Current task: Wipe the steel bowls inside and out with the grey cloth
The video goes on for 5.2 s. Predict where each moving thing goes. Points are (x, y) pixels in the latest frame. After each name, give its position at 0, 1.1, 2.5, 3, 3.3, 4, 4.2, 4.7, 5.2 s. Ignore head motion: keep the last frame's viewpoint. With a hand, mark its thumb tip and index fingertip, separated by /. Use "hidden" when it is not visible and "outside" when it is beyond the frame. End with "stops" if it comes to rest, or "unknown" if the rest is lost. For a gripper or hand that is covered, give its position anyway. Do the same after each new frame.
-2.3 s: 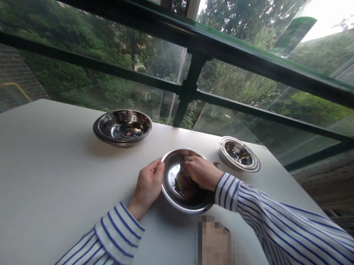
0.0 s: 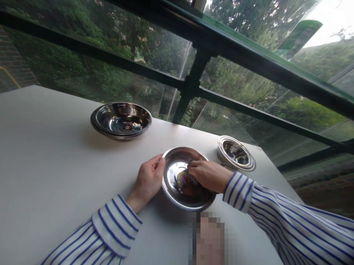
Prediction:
grey cloth: (192, 172) (171, 174) (170, 176) (173, 166) (173, 172) (174, 181) (182, 165) (179, 167) (169, 171)
right hand: (194, 175)/(193, 179) (170, 177)/(165, 177) (170, 179)/(167, 183) (174, 169)/(171, 171) (174, 174)/(172, 178) (177, 184)/(173, 188) (179, 171)/(177, 174) (177, 172)/(175, 174) (171, 176)/(167, 176)

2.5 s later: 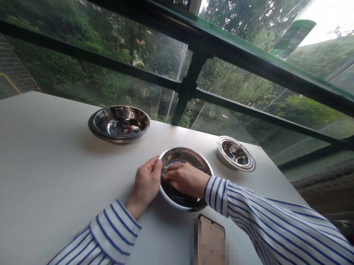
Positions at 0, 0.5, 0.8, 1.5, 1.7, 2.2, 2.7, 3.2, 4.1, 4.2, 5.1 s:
grey cloth: (169, 179) (173, 168) (173, 174) (173, 183) (181, 167) (179, 169) (168, 173) (190, 170) (187, 165) (190, 164) (166, 173)
right hand: (169, 181)/(166, 185) (173, 171)/(171, 173) (174, 176)/(171, 180) (176, 187)/(172, 191) (179, 173)/(176, 176) (176, 174)/(174, 176) (170, 178)/(167, 178) (190, 174)/(191, 176) (184, 169)/(181, 167) (190, 172)/(189, 174) (170, 179)/(164, 181)

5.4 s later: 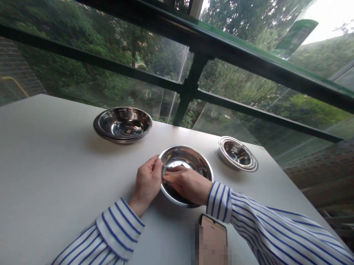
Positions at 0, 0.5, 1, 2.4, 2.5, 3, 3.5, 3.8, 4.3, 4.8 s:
grey cloth: (168, 174) (196, 166) (169, 180) (185, 167) (183, 167) (175, 171) (182, 151) (177, 158) (169, 171) (163, 161)
left hand: (163, 159)/(168, 163) (164, 160)/(169, 165) (161, 158)/(167, 158) (174, 173)/(164, 148) (176, 175)/(169, 151) (164, 164)/(176, 158) (158, 158)/(158, 155) (164, 162)/(165, 156) (164, 162)/(168, 159) (163, 162)/(167, 161)
right hand: (170, 182)/(165, 187) (196, 174)/(194, 180) (173, 182)/(160, 183) (203, 150)/(199, 142) (202, 152)/(198, 144) (181, 196)/(177, 185) (185, 157)/(180, 148) (174, 163)/(172, 154) (174, 180)/(163, 177) (165, 170)/(156, 165)

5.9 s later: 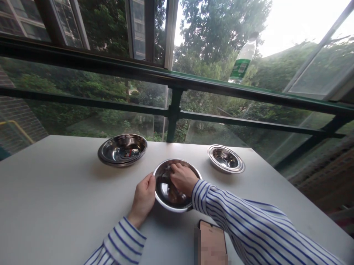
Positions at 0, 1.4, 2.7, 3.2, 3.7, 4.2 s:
grey cloth: (173, 175) (188, 191) (183, 174) (173, 173) (185, 198) (163, 191)
right hand: (171, 181)/(171, 181) (191, 192)/(191, 195) (178, 181)/(180, 182) (171, 180)/(169, 179) (189, 198)/(187, 200) (162, 199)/(161, 195)

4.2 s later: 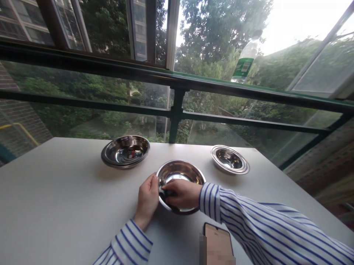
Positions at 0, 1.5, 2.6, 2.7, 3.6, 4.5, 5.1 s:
steel bowl with a round sticker: (181, 188) (184, 188) (183, 190) (183, 189) (185, 188) (190, 187) (190, 187)
grey cloth: (166, 192) (192, 172) (181, 179) (182, 179) (193, 189) (186, 205) (182, 205)
left hand: (159, 175)/(165, 174) (162, 176)/(167, 176) (160, 174)/(165, 180) (159, 174)/(162, 176) (179, 194)/(176, 182) (173, 199)/(172, 204) (173, 197)/(172, 204)
right hand: (166, 201)/(165, 196) (190, 178)/(191, 180) (178, 182)/(171, 171) (182, 183)/(177, 169) (200, 196)/(196, 180) (193, 227)/(182, 214) (188, 227)/(177, 214)

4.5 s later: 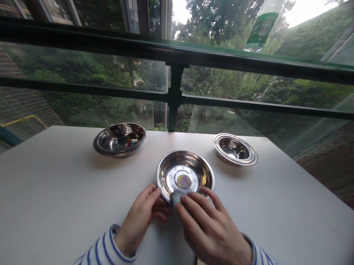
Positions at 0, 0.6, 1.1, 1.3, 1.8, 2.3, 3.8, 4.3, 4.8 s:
grey cloth: (179, 197) (174, 197) (173, 196) (193, 193) (197, 191) (182, 192) (206, 183) (206, 179) (206, 175)
left hand: (166, 190)/(166, 194) (167, 188)/(165, 194) (163, 186)/(162, 193) (161, 184)/(161, 191) (161, 183)/(161, 190) (168, 187)/(161, 186) (165, 184)/(158, 172) stops
right hand: (185, 221)/(174, 207) (179, 220)/(169, 205) (178, 220)/(170, 206) (189, 220)/(179, 206) (193, 217)/(183, 203) (176, 216)/(171, 202) (209, 202)/(199, 191) (212, 194)/(202, 183) (213, 188)/(205, 179)

